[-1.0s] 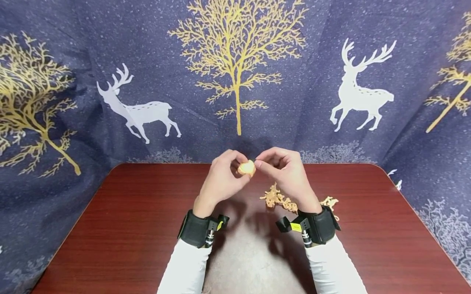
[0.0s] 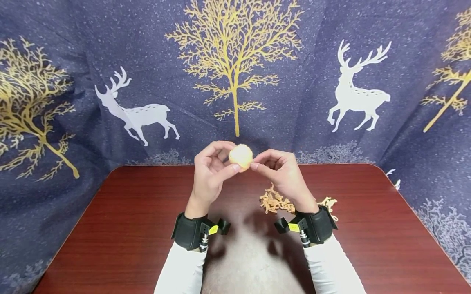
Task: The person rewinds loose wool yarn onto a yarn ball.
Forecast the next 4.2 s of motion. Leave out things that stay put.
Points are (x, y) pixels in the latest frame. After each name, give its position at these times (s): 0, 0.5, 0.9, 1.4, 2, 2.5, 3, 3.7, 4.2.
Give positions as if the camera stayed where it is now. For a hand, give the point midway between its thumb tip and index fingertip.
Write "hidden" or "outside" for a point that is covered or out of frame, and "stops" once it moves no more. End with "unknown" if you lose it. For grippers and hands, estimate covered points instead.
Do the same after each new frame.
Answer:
pale yellow yarn ball with loose strand: (241, 157) (231, 147) (249, 173) (263, 189) (248, 161) (232, 146) (248, 163) (253, 172) (256, 175)
left hand: (236, 159) (230, 148) (251, 174) (262, 191) (245, 163) (229, 147) (249, 163) (256, 172) (255, 177)
right hand: (252, 165) (247, 171) (253, 167) (264, 156) (253, 164) (246, 169) (254, 165) (258, 163) (260, 160)

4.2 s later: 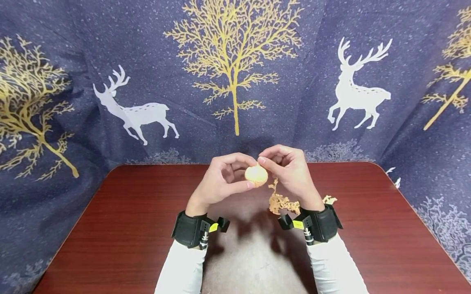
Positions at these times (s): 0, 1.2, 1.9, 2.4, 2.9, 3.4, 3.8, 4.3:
pale yellow yarn ball with loose strand: (256, 175) (245, 161) (256, 174) (243, 155) (238, 149) (243, 157) (254, 174) (257, 175)
left hand: (255, 176) (247, 160) (256, 176) (241, 154) (236, 149) (243, 157) (256, 176) (256, 175)
right hand: (260, 159) (254, 163) (260, 158) (253, 162) (247, 167) (251, 165) (261, 159) (260, 158)

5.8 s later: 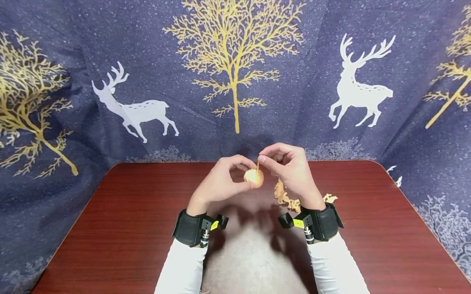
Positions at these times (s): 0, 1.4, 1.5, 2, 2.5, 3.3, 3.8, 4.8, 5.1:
pale yellow yarn ball with loose strand: (254, 177) (239, 150) (240, 151) (252, 168) (259, 177) (242, 147) (244, 153) (261, 177) (259, 172)
left hand: (256, 177) (238, 148) (240, 150) (254, 168) (258, 178) (236, 149) (243, 153) (261, 179) (257, 174)
right hand: (260, 157) (247, 169) (248, 169) (259, 159) (260, 158) (248, 165) (250, 162) (264, 154) (261, 155)

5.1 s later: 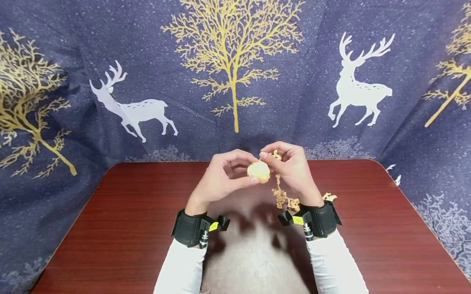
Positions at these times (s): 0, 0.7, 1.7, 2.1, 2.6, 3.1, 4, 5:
pale yellow yarn ball with loose strand: (258, 171) (239, 145) (259, 174) (257, 167) (240, 145) (243, 157) (251, 161) (246, 166)
left hand: (256, 173) (235, 146) (256, 175) (252, 169) (236, 147) (244, 158) (247, 162) (248, 166)
right hand: (260, 155) (247, 165) (260, 155) (259, 156) (249, 163) (253, 160) stops

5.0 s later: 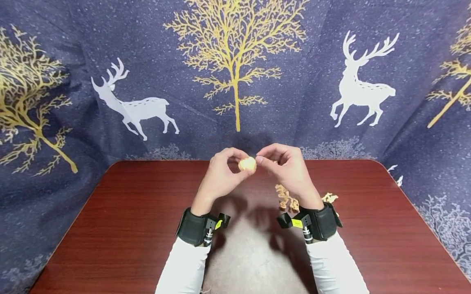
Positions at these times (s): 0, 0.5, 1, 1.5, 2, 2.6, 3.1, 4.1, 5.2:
pale yellow yarn ball with loose strand: (248, 165) (261, 178) (248, 145) (247, 152) (260, 178) (247, 148) (245, 153) (258, 164) (250, 160)
left hand: (249, 166) (259, 177) (242, 147) (248, 154) (260, 179) (241, 150) (244, 153) (252, 163) (249, 159)

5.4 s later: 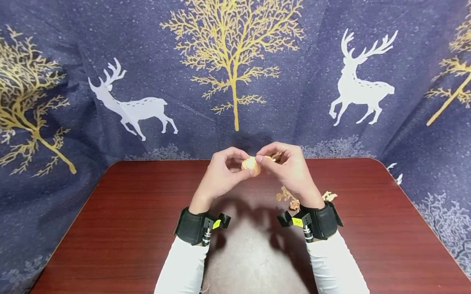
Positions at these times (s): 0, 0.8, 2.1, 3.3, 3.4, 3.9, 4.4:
pale yellow yarn ball with loose strand: (251, 166) (257, 170) (249, 159) (250, 156) (247, 152) (241, 146) (249, 157)
left hand: (251, 166) (253, 169) (251, 158) (249, 156) (245, 151) (240, 144) (252, 157)

